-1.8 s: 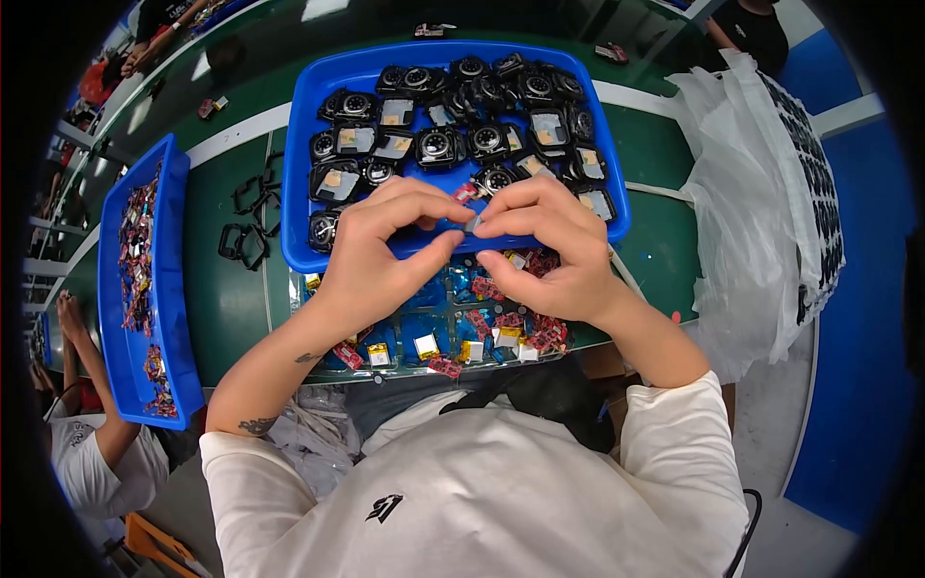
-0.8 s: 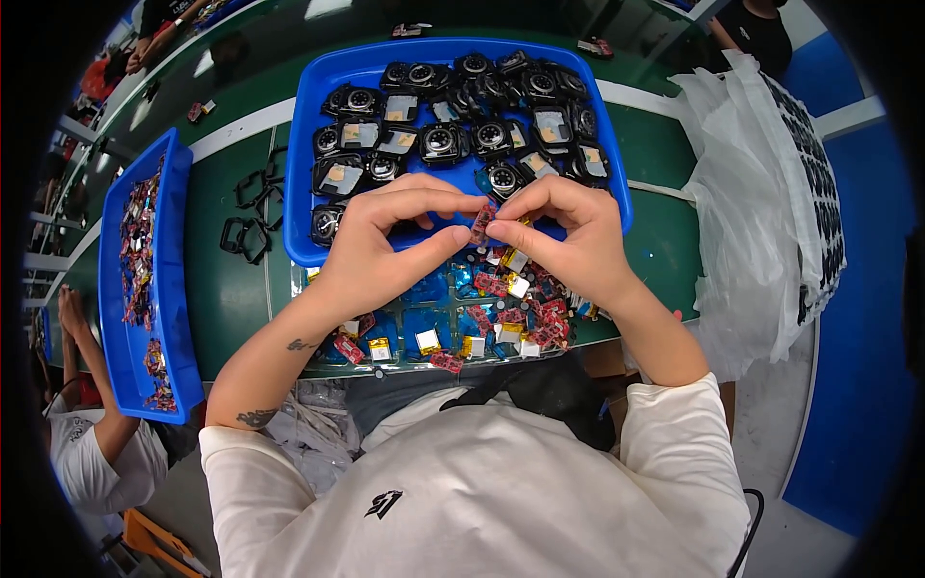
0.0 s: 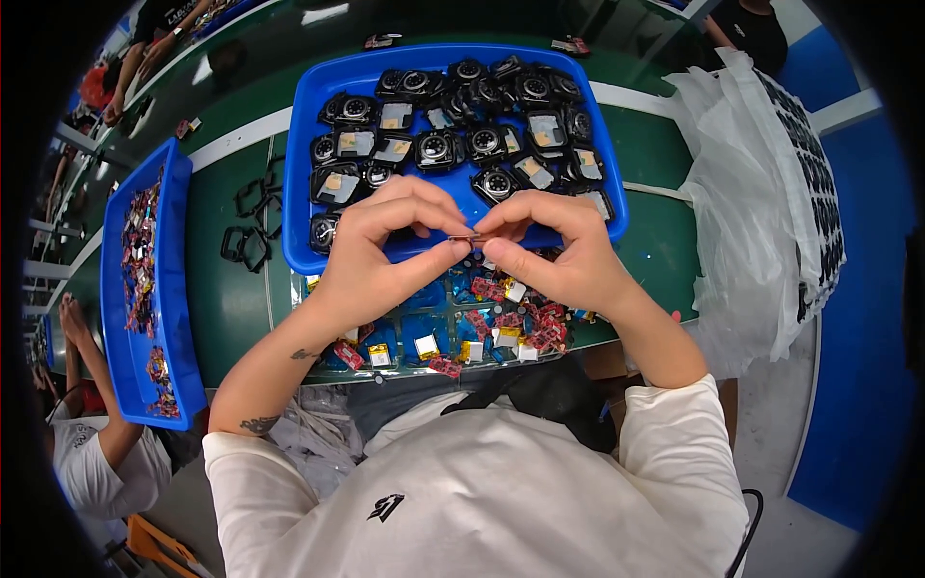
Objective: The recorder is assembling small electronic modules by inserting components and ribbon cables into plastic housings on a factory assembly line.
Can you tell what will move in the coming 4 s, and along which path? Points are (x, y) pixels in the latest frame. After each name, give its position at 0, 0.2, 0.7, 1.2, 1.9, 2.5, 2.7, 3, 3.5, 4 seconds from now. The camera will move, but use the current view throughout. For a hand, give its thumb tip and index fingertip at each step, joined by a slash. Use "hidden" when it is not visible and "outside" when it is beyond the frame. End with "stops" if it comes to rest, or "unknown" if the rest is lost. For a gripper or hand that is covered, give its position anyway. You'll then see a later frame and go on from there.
red circuit board with battery: (465, 238) (455, 234) (449, 237) (436, 238) (431, 242) (412, 217) (412, 216) (407, 215) (419, 231) (420, 231)
black plastic housing: (496, 185) (496, 185) (496, 185) (496, 185) (496, 185) (505, 211) (505, 218) (493, 221) (481, 232) (505, 261)
left hand: (457, 250)/(463, 230) (461, 251)/(458, 235) (455, 260)/(454, 241) (456, 252)/(460, 233) (460, 260)/(460, 248) (447, 226)/(454, 217) (446, 224)/(451, 217) (444, 224)/(450, 217) (451, 241)/(453, 238) (450, 240)/(452, 236)
right hand: (490, 249)/(488, 230) (486, 255)/(487, 231) (507, 216)/(493, 198) (497, 232)/(496, 224) (493, 245)/(500, 238) (489, 271)/(489, 204) (491, 266)/(492, 203) (501, 241)/(490, 211) (484, 258)/(473, 205) (486, 252)/(475, 195)

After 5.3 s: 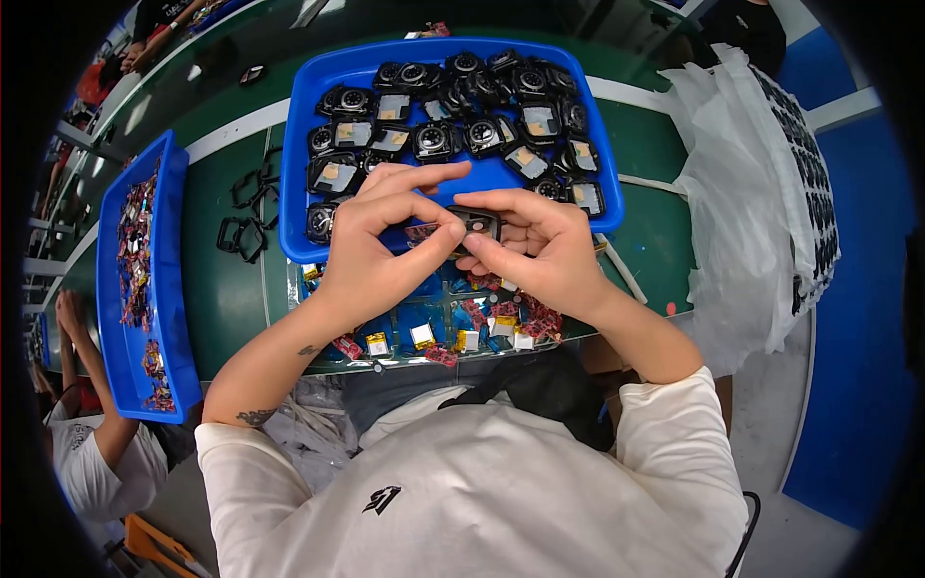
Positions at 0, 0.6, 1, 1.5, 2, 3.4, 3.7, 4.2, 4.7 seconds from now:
red circuit board with battery: (421, 231) (437, 234) (465, 223) (468, 211) (460, 205) (552, 28) stops
black plastic housing: (476, 228) (478, 219) (498, 205) (494, 212) (483, 203) (555, 32) stops
black plastic housing: hidden hidden hidden hidden hidden hidden hidden (377, 2) (446, 145)
left hand: (452, 234)/(451, 226) (457, 229)/(457, 214) (455, 239)/(450, 224) (450, 228)/(449, 225) (449, 219)/(440, 213) (463, 184)/(467, 184) (408, 14)/(400, 3) (386, 15)/(381, 3) (464, 150)/(468, 132)
right hand: (475, 243)/(457, 203) (483, 218)/(463, 191) (502, 203)/(490, 176) (492, 213)/(488, 186) (480, 209)/(482, 180) (577, 39)/(580, 41) (594, 67)/(594, 70) (584, 60)/(582, 63) (581, 52)/(579, 55)

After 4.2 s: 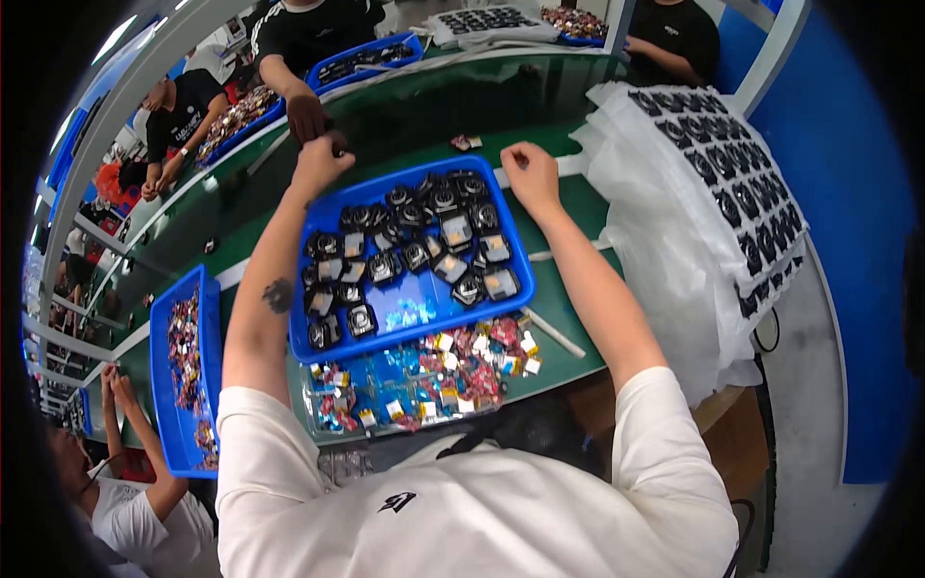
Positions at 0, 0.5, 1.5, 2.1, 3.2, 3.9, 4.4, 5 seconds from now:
black plastic housing: (337, 144) (399, 266) (419, 298) stops
red circuit board with battery: hidden hidden (471, 373) (356, 249) (322, 272) (321, 267) (305, 253) (267, 238)
left hand: (345, 157)/(339, 145) (408, 268)/(410, 253) (481, 376)/(484, 369) (332, 252)/(329, 226) (333, 279)/(333, 264) (350, 271)/(359, 266) (327, 243)/(336, 246) (290, 234)/(297, 238)
right hand: (503, 153)/(505, 155) (500, 147)/(502, 147) (494, 249)/(484, 250) (375, 241)/(376, 231) (359, 266)/(362, 267) (363, 250)/(370, 269) (346, 244)/(346, 240) (414, 219)/(413, 213)

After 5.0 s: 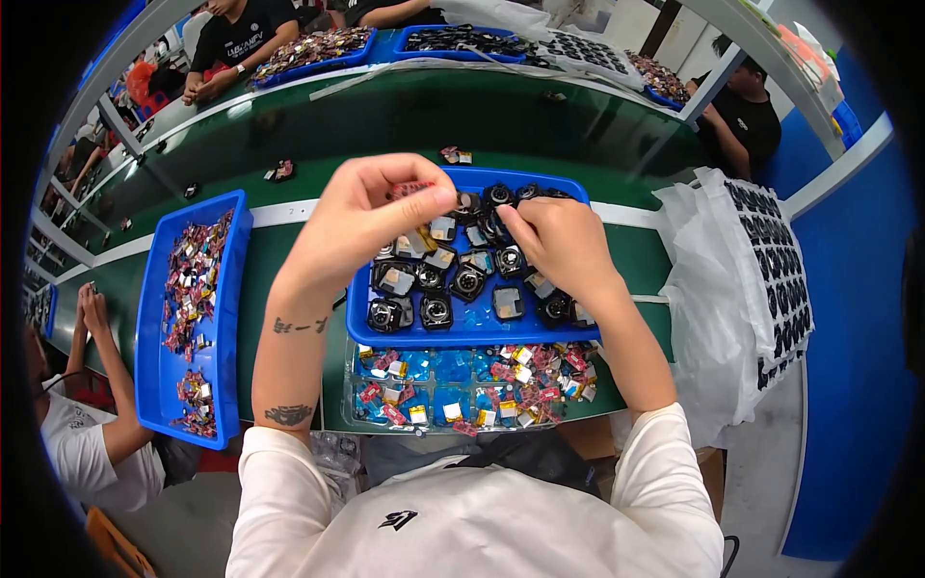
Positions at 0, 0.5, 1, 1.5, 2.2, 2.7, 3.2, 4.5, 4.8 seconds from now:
red circuit board with battery: (409, 191) (422, 198) (457, 228) (452, 224) (499, 215) (515, 208) (565, 150) (526, 187) (526, 187)
black plastic housing: (467, 283) (473, 269) (507, 211) (502, 218) (527, 209) (528, 206) (572, 156) (530, 189) (530, 189)
left hand: (447, 198)/(445, 205) (458, 195)/(454, 203) (482, 223)/(480, 223) (481, 220)/(481, 218) (487, 230)/(480, 221) (503, 211)/(490, 219) (450, 151)/(446, 169) (483, 191)/(474, 194) (416, 274)/(410, 252)
right hand: (522, 224)/(523, 218) (481, 283)/(475, 257) (506, 216)/(498, 190) (495, 226)/(486, 205) (523, 210)/(519, 193) (521, 220)/(527, 194) (569, 144)/(574, 140) (545, 411)/(533, 378) (511, 391)/(500, 365)

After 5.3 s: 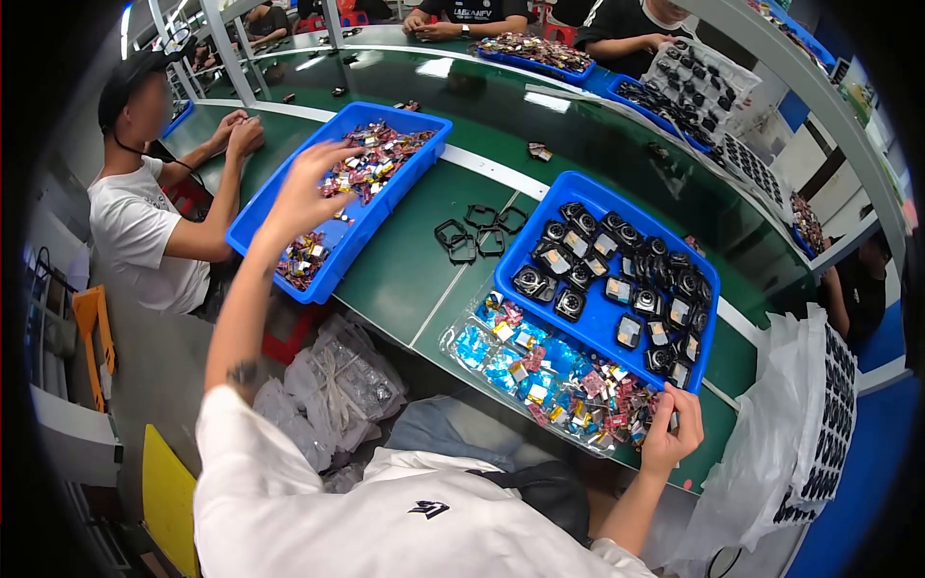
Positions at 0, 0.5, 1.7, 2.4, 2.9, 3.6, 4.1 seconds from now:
handful of circuit boards with batteries: (361, 171) (380, 163) (505, 218) (567, 367) (537, 345) stops
handful of circuit boards with batteries: hidden hidden hidden (408, 167) (408, 167) (360, 155) (365, 157)
left hand: (347, 199)/(358, 148) (374, 205)/(414, 154) (499, 233)/(532, 202) (543, 381)/(586, 354) (472, 325)/(500, 309) (385, 164)/(371, 134) (374, 149)/(368, 137)
right hand: (667, 395)/(667, 388) (675, 403)/(673, 396) (582, 437)/(592, 423) (499, 421)/(499, 381) (491, 405)/(490, 368) (483, 409)/(480, 383) (482, 407)/(481, 389)

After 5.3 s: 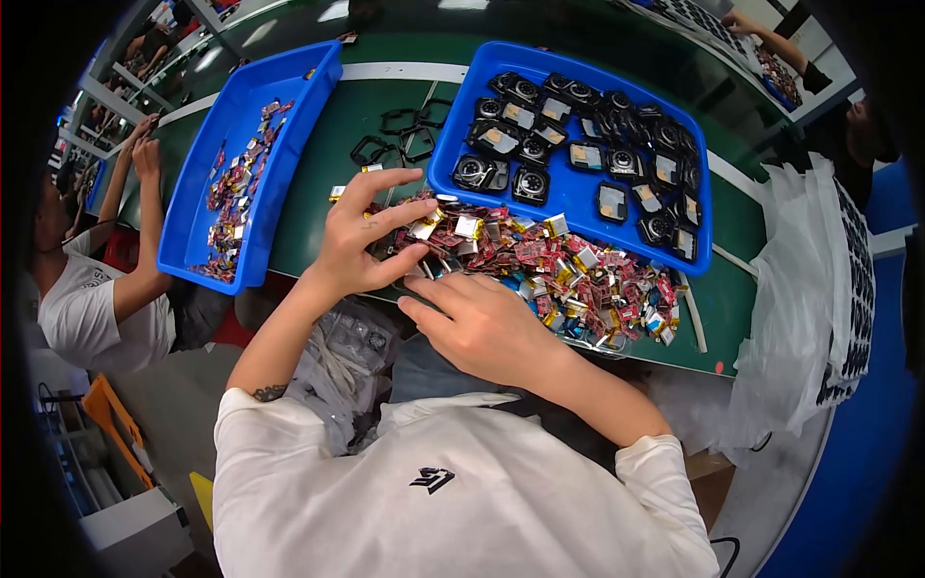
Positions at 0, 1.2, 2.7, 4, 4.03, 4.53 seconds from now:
handful of circuit boards with batteries: (426, 231) (422, 235) (468, 245) stops
small tangle of red circuit boards: hidden hidden hidden (645, 143) (648, 143) (619, 148)
left hand: (420, 248)/(433, 204) (386, 230)/(388, 203) (372, 203)/(383, 183) (640, 74)/(645, 48) (641, 75)/(649, 47) (618, 99)/(626, 74)
right hand: (433, 324)/(415, 303) (450, 302)/(435, 264) (564, 333)/(575, 281) (654, 132)/(644, 120) (656, 143)/(645, 125) (617, 207)/(608, 160)

